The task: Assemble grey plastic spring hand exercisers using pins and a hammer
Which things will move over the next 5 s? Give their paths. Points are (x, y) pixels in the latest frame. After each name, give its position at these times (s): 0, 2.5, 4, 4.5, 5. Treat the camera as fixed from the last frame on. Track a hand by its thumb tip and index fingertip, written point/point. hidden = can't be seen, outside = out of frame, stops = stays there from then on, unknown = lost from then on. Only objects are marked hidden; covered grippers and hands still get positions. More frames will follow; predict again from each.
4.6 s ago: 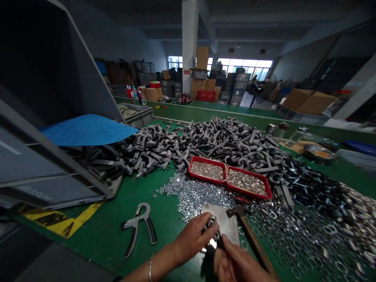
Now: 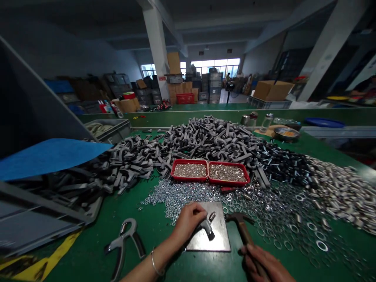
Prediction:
wooden-handled hammer: (246, 237) (237, 206) stops
grey exerciser handle with spring socket: (204, 226) hidden (207, 243) (203, 237) (200, 231)
grey hooked exerciser handle: hidden (177, 167) (211, 231) (209, 232) (207, 233)
left hand: (204, 212)/(204, 215) (183, 166)/(181, 163) (213, 247)/(208, 227) (225, 172)/(224, 170) (221, 157)/(220, 155)

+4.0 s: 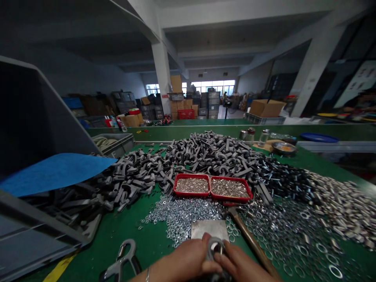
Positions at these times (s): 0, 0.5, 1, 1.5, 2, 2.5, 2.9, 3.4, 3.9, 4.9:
wooden-handled hammer: (246, 233) (246, 233) (246, 233) (246, 233) (246, 233) (241, 229) (237, 239) (241, 240) (238, 236) (231, 227)
grey exerciser handle with spring socket: (213, 268) (208, 261) (204, 254) (201, 248) (210, 257) (211, 259) (215, 254) (212, 257) (212, 258) (202, 252)
grey hooked exerciser handle: (216, 253) (214, 255) (212, 256) (210, 258) (206, 230) (207, 231) (206, 234) (206, 238) (224, 251) (216, 254)
red-handled awl: (230, 204) (230, 204) (230, 204) (230, 204) (230, 204) (230, 204) (230, 204) (230, 204) (228, 208) (221, 217)
left hand: (219, 273)/(212, 249) (227, 188)/(226, 186) (223, 172)/(221, 170) (200, 222)/(199, 223) (203, 235)/(202, 241) (211, 244)/(210, 248) (214, 264)/(215, 245) (211, 257)/(203, 229) (210, 259)/(203, 237) (204, 257)/(203, 237)
right hand: (217, 256)/(214, 253) (225, 189)/(221, 186) (224, 171)/(222, 172) (223, 224)/(224, 231) (217, 228)/(216, 232) (245, 235)/(249, 236) (241, 245)/(241, 249) (246, 245)/(245, 254) (232, 207)/(227, 205) (218, 219)/(218, 221)

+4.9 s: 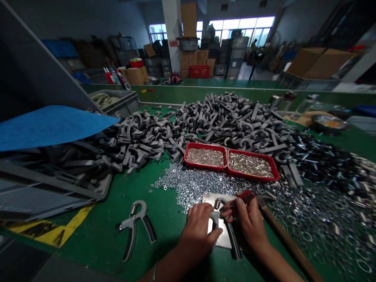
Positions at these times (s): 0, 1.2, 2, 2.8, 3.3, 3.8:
grey hooked exerciser handle: (230, 229) (228, 219) (228, 219) (229, 224) (227, 206) (229, 236)
red-handled awl: (242, 197) hidden hidden hidden (250, 189) (250, 189)
left hand: (217, 229)/(216, 212) (201, 153)/(201, 153) (201, 154)/(198, 152) (219, 215)/(218, 216) (216, 217)/(216, 217) (208, 200)/(209, 204)
right hand: (238, 199)/(237, 200) (232, 164)/(232, 167) (217, 160)/(219, 157) (234, 185)/(237, 192) (227, 215)/(226, 218) (225, 221)/(223, 222)

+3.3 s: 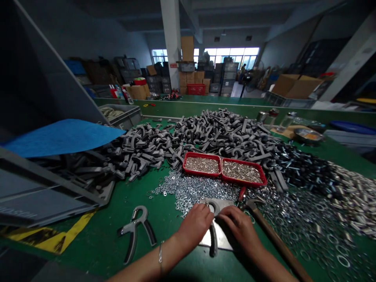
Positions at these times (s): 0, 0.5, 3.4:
grey hooked exerciser handle: (221, 209) (224, 237) (227, 233)
left hand: (212, 219)/(211, 220) (204, 203)/(205, 206) (221, 204)/(222, 208)

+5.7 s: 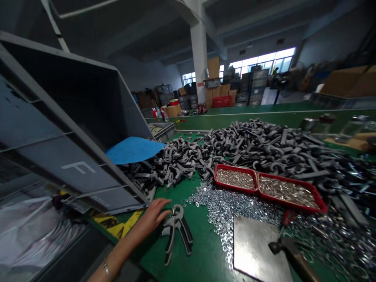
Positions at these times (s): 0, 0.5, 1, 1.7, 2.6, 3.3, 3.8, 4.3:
grey exerciser handle with spring socket: hidden hidden (212, 247) (215, 235) (236, 259) (247, 253) outside (253, 253)
steel coil spring: hidden hidden hidden (279, 260) (268, 272) (282, 266) (272, 281) (249, 235)

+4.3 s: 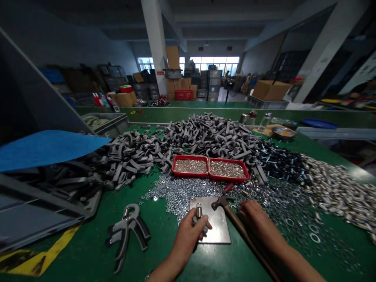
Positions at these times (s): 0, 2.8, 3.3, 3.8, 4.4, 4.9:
grey exerciser handle with spring socket: (200, 224) hidden hidden (207, 228) (200, 241) (204, 236)
steel coil spring: (199, 211) hidden hidden (206, 222) (199, 233) (200, 223)
black adjustment screw: hidden hidden hidden hidden (209, 250) (214, 240)
right hand: (239, 213)/(237, 215) (254, 199)/(255, 194) unknown

